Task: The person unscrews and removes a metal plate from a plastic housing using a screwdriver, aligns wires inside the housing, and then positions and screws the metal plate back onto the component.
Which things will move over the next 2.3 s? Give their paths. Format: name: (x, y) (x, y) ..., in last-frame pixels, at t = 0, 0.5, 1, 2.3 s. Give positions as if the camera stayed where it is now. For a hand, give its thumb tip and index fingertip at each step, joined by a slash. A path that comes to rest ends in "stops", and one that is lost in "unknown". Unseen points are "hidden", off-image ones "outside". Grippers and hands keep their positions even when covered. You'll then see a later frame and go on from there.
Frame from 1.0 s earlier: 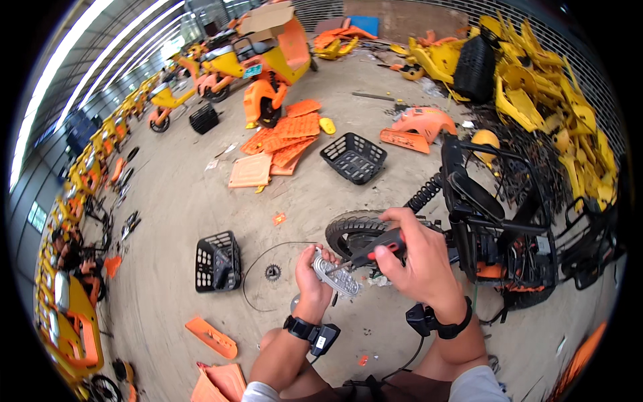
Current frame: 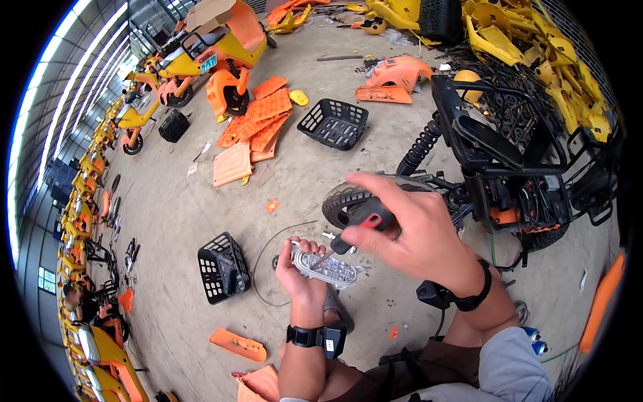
red and black electric screwdriver: (364, 221) (362, 230) (369, 229) (341, 253)
clear plastic light housing with metal plate: (325, 267) (329, 265) (343, 258) (313, 274)
left hand: (285, 241)/(296, 240) (294, 239)/(305, 237) (310, 232)/(317, 229) (282, 249)/(288, 248)
right hand: (359, 234)/(359, 173) (387, 230)/(362, 182) (392, 215)/(370, 178) (345, 258)/(342, 222)

